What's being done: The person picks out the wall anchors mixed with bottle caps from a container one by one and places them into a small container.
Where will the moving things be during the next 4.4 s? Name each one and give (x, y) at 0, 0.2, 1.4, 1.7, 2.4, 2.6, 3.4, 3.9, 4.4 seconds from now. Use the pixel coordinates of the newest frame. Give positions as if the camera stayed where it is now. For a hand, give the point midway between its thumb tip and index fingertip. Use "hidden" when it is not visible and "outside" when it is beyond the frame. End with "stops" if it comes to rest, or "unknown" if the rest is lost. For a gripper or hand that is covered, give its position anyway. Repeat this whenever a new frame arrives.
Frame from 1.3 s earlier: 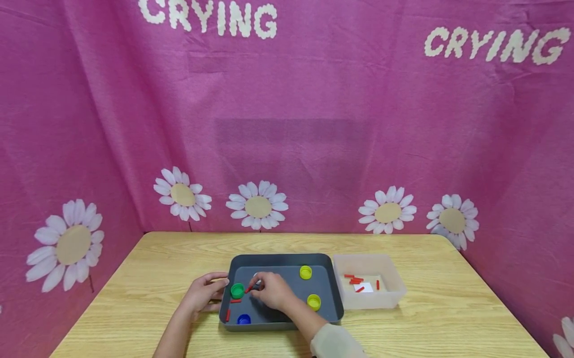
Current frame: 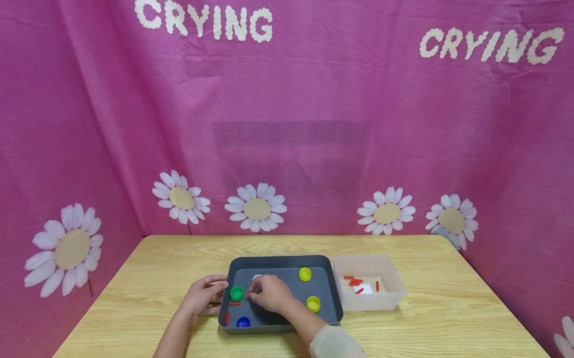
red wall anchor: (249, 291) (249, 291) (271, 285) (281, 283) (305, 275) (312, 273) (340, 270) (357, 276) (359, 279)
right hand: (255, 291) (256, 291) (276, 282) (285, 280) (309, 273) (315, 271) (344, 268) (357, 274) (360, 276)

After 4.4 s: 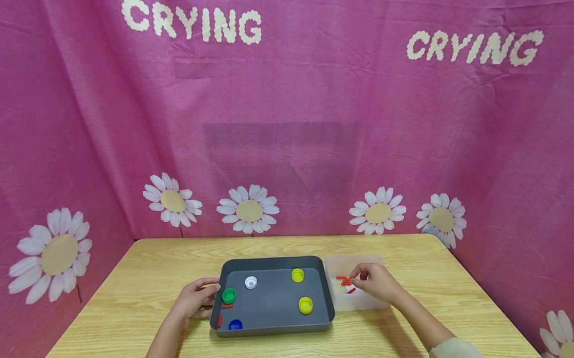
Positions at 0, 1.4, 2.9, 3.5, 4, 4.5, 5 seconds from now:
right hand: (352, 276) (340, 269) (293, 276) (275, 282) (260, 290) (248, 296) (242, 297)

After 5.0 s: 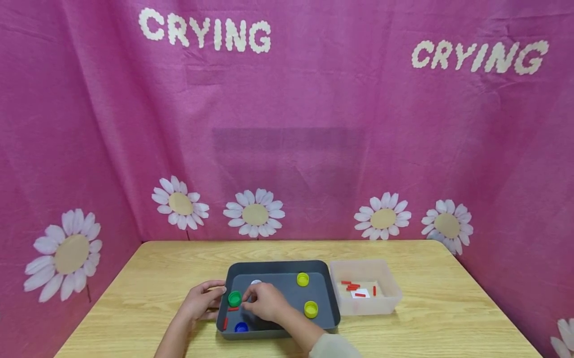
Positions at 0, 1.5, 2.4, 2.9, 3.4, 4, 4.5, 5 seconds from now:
red wall anchor: (233, 309) (232, 311) (245, 304) (253, 298) (262, 295) (274, 297) (286, 295) (305, 294)
right hand: (248, 300) (241, 305) (254, 299) (261, 294) (270, 292) (282, 292) (294, 291) (313, 291)

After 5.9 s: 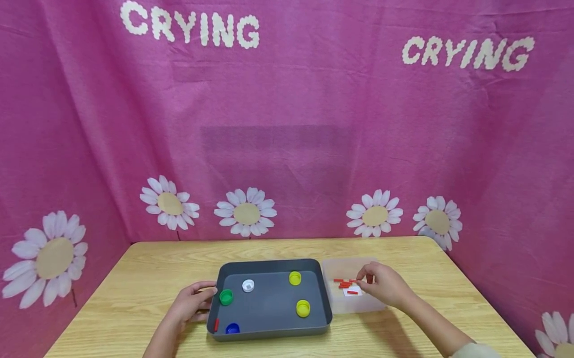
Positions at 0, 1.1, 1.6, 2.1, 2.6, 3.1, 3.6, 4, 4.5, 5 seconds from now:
right hand: (357, 278) (358, 276) (349, 272) (328, 270) (306, 278) (280, 285) (254, 300) (237, 308) (229, 315) (222, 317)

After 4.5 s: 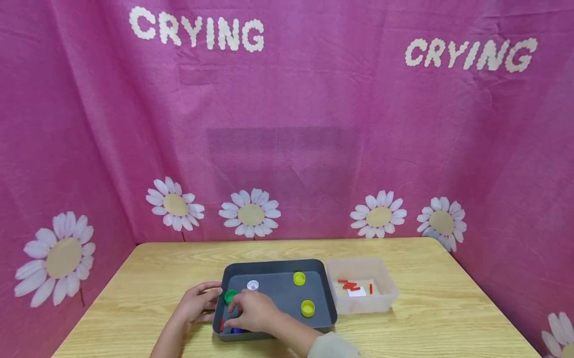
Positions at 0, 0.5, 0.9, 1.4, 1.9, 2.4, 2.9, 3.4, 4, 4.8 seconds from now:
red wall anchor: (222, 325) (222, 325) (221, 323) (222, 323) (224, 320) (229, 311) (238, 305) (248, 296) (265, 287) (291, 275)
right hand: (234, 315) (227, 317) (227, 318) (229, 319) (230, 317) (235, 309) (243, 301) (253, 293) (270, 284) (294, 273)

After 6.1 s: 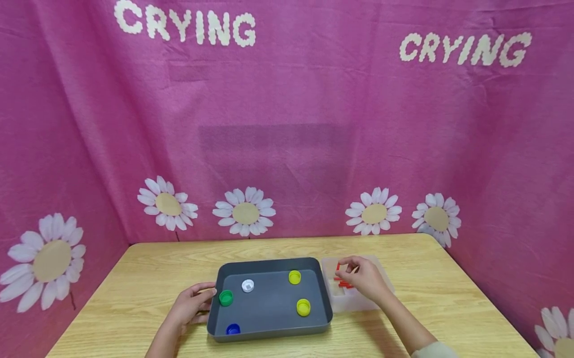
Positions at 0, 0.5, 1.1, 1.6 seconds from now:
red wall anchor: (338, 267) (338, 269) (335, 286) (335, 286)

